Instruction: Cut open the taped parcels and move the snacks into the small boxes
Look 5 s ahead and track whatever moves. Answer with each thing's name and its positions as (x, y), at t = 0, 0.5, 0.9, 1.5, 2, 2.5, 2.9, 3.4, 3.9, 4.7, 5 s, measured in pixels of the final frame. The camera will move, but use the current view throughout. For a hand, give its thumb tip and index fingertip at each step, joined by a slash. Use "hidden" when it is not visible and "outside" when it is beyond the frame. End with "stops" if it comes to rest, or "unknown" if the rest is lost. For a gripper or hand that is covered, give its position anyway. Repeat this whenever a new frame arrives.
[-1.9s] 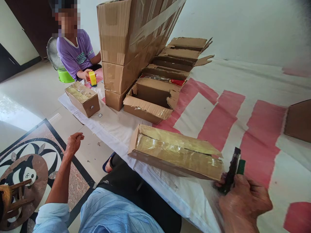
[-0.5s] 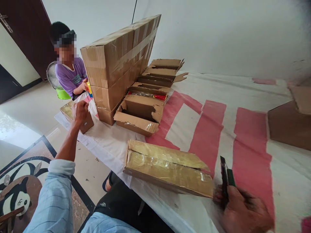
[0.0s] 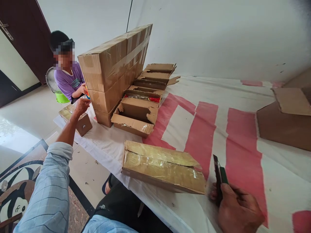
green utility knife: (220, 177) (220, 177) (219, 177) (220, 177) (206, 166) (196, 161) (204, 162) (159, 169) (150, 160) (237, 178) (271, 201)
cardboard parcel with yellowish tape: (163, 168) (163, 168) (163, 168) (163, 168) (159, 166) (157, 167) (157, 167) (158, 170) (157, 170) (154, 165) (154, 165)
left hand: (90, 104)/(91, 105) (95, 101)/(94, 100) (89, 106)/(90, 106) (85, 103)/(86, 99) (124, 148)/(127, 146) (126, 158)/(124, 153) (125, 163)/(131, 154) (126, 168)/(135, 153) (124, 166)/(135, 152) (124, 161)/(133, 148) (128, 163)/(137, 148)
right hand: (217, 183)/(223, 186) (218, 182)/(222, 185) (217, 183)/(221, 185) (218, 183)/(221, 186) (209, 172)/(207, 172) (198, 175)/(196, 171) (208, 172)/(207, 168) (170, 167)/(161, 168) (155, 155)/(161, 166) (239, 173)/(246, 184) (274, 208)/(259, 193)

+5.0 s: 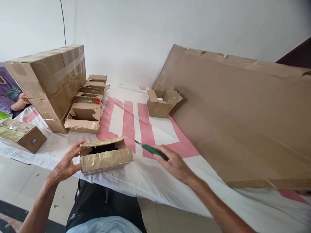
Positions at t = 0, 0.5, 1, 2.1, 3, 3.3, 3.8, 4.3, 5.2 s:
green utility knife: (153, 150) (143, 156) (156, 175) stops
cardboard parcel with yellowish tape: (106, 157) (106, 159) (104, 157) (109, 161) (110, 164) (108, 162) (108, 166) (106, 157) (106, 157)
red snack bag: hidden (108, 159) (108, 159) (108, 159) (106, 165) (105, 163) (126, 141) (120, 139) (103, 115)
left hand: (86, 164)/(90, 148) (91, 176)/(86, 138) (87, 170)/(89, 141) (89, 175)/(92, 145) (92, 179)/(90, 145) (90, 177)/(89, 145) (89, 180)/(85, 141) (107, 148)/(105, 140) (99, 128)/(96, 121)
right hand: (155, 153)/(151, 149) (139, 158)/(136, 152) (125, 160)/(126, 148) (134, 149)/(127, 149) (118, 168)/(119, 167) (118, 162)/(119, 167) (130, 119)/(134, 124) (112, 111)/(113, 113) (106, 121)/(105, 116)

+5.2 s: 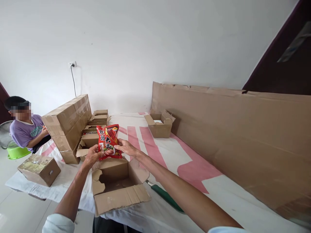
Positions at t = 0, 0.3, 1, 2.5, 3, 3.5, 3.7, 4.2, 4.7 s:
red snack bag: (109, 142) (111, 144) (110, 142) (147, 143) (146, 144) (143, 144) (143, 144) (117, 139) (100, 141)
small open cardboard box: (88, 144) (88, 144) (88, 144) (96, 140) (99, 132) stops
left hand: (107, 154)/(104, 148) (108, 157)/(105, 151) (108, 153)/(105, 148) (97, 146)/(94, 144) (100, 138)/(98, 138) (99, 140)/(97, 139) (98, 140)/(96, 139) (95, 133)/(94, 133) (95, 140)/(95, 136)
right hand: (112, 147)/(111, 143) (114, 149)/(113, 145) (114, 147)/(113, 142) (147, 154)/(147, 151) (147, 154)/(146, 151) (144, 155)/(143, 152) (144, 154)/(142, 150) (122, 146)/(121, 144) unknown

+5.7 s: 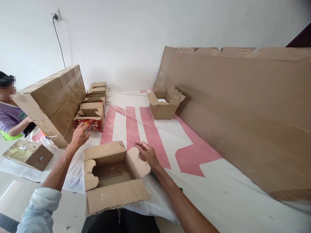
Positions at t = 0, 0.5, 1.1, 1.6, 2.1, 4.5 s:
cardboard parcel with yellowish tape: (115, 177) (116, 175) (108, 161) (105, 155) (95, 144) (106, 148)
left hand: (90, 133)/(91, 127) (124, 205)/(118, 186) (100, 174)/(103, 181) (95, 167)/(102, 168) (82, 163)/(82, 160) (104, 160)/(106, 162)

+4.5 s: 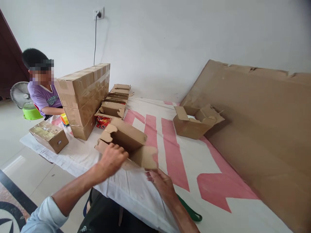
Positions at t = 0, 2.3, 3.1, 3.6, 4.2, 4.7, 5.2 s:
green utility knife: (190, 210) (172, 187) (174, 178) (168, 178) stops
cardboard parcel with yellowish tape: (126, 146) (112, 126) stops
right hand: (149, 168)/(145, 170) (169, 183)/(166, 178) (175, 183)/(175, 178) (167, 181)/(168, 177) stops

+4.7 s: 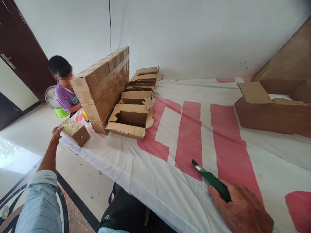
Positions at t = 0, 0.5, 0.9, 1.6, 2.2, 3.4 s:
green utility knife: (213, 181) (214, 181) (213, 180) (213, 176) (218, 176) (185, 175)
taped parcel with small white label: (74, 132) (76, 132) (94, 142) (134, 159) (142, 162) (143, 163)
left hand: (64, 126)/(59, 127) (67, 128)/(63, 127) (84, 137)/(80, 133) (115, 155)/(114, 148) (116, 155)/(118, 154) (117, 158)/(117, 158)
right hand: (212, 187)/(214, 183) (212, 186)/(214, 183) (212, 185)/(213, 181) (214, 182)/(214, 178) (213, 178)/(215, 178) (174, 175)/(177, 169)

